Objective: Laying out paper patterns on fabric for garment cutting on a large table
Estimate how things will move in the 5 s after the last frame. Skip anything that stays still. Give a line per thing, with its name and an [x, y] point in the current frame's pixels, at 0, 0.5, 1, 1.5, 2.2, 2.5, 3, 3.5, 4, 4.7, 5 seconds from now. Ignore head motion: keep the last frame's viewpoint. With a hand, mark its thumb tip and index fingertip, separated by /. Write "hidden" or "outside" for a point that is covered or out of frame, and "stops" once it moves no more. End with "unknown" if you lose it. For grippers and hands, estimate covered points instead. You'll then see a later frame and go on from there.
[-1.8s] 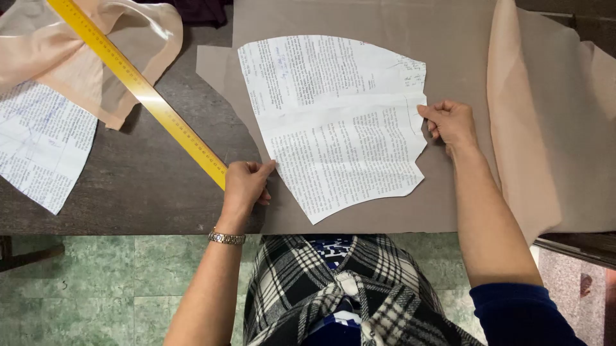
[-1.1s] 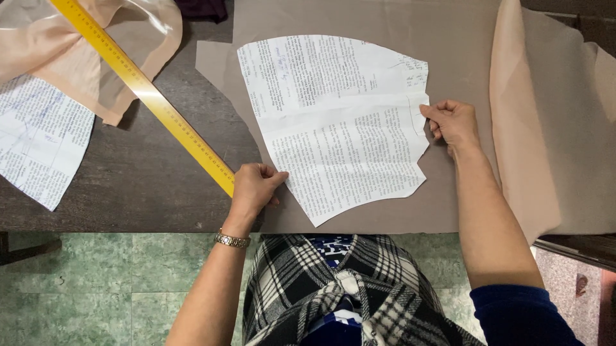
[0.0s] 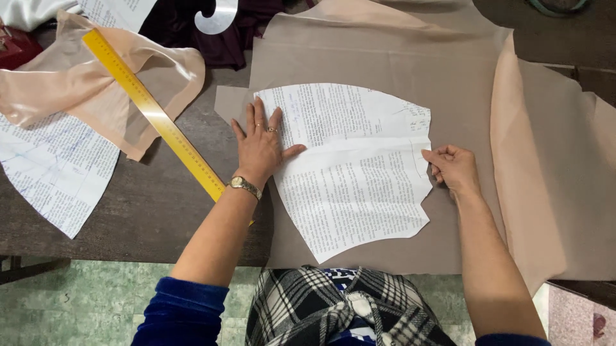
left hand: [305, 148]/[278, 110] [306, 151]/[279, 110] [307, 150]/[279, 109] [307, 151]/[280, 109] [309, 149]/[281, 109] [343, 152]/[331, 127] [364, 174]/[357, 138] [364, 173]/[358, 138] [363, 172]/[356, 137] [348, 162]/[353, 138] [361, 161]/[347, 135]
right hand: [422, 152]/[432, 156] [423, 152]/[430, 156] [425, 151]/[434, 155] [317, 152]/[326, 122] [357, 158]/[371, 129] [357, 160]/[371, 130] [366, 154]/[378, 128] [373, 177]/[388, 148] [370, 176]/[384, 147] [375, 177]/[390, 148] [376, 177]/[390, 148]

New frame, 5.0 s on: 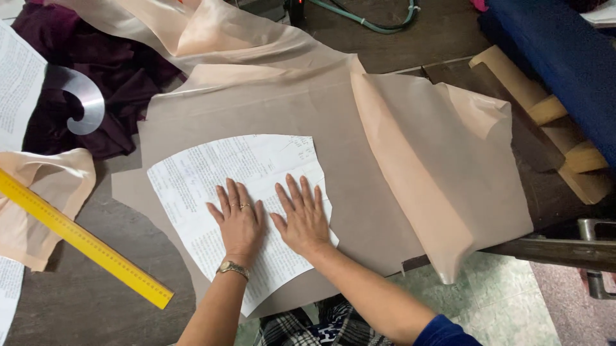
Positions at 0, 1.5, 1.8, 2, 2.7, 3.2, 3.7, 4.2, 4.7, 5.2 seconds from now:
large sheer peach fabric: [339, 144] [337, 143] [344, 145] [346, 145] [353, 148] stops
left hand: [260, 204]/[240, 185] [278, 199]/[256, 175] stops
right hand: [271, 216]/[277, 186] [615, 94]/outside outside unknown

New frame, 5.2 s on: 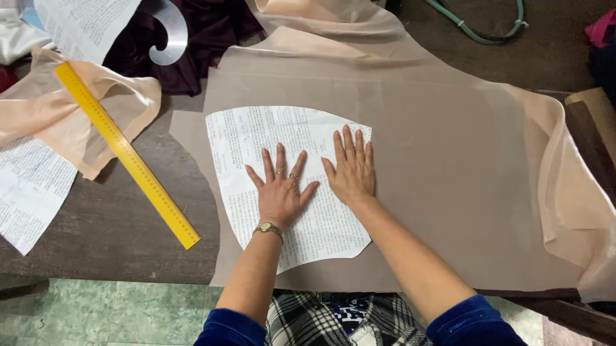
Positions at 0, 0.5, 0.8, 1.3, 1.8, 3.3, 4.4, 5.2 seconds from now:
left hand: [318, 181]/[305, 153] [318, 181]/[304, 154] [318, 181]/[304, 153] [318, 180]/[303, 153] [317, 180]/[303, 153] [311, 178]/[300, 151] [258, 139]/[239, 114] [260, 141]/[239, 112]
right hand: [323, 160]/[336, 133] [322, 160]/[336, 134] [322, 160]/[336, 134] [322, 160]/[335, 134] [322, 160]/[335, 134] [301, 151]/[306, 125] stops

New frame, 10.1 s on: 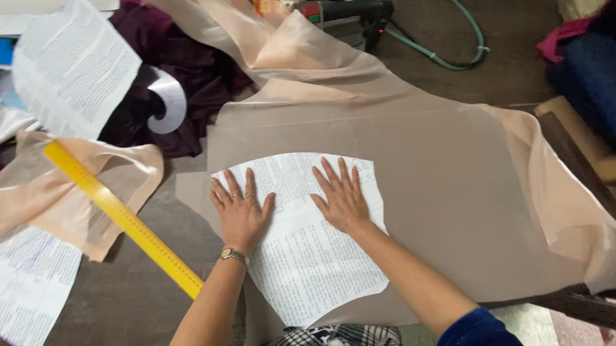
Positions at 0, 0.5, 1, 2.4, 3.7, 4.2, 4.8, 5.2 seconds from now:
left hand: [275, 195]/[248, 172] [274, 195]/[247, 171] [274, 195]/[247, 170] [275, 195]/[249, 171] [275, 195]/[248, 171] [206, 224]/[190, 210] [226, 266]/[227, 258] [230, 265]/[229, 256]

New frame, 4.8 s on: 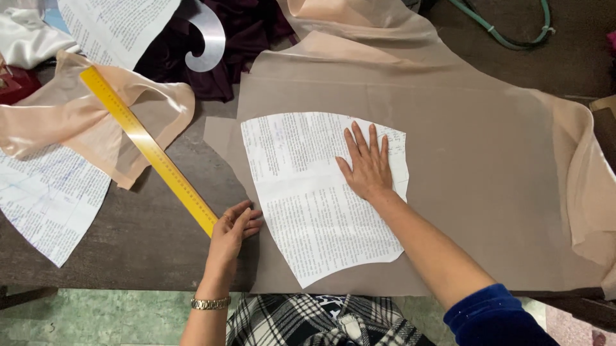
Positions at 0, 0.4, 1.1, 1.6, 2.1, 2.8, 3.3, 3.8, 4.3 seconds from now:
left hand: [248, 209]/[248, 203] [251, 209]/[250, 203] [252, 210]/[252, 203] [253, 210]/[256, 205] [256, 213]/[259, 210] [202, 199]/[190, 191] [254, 193]/[246, 186] [259, 194]/[252, 186] [254, 190]/[249, 184]

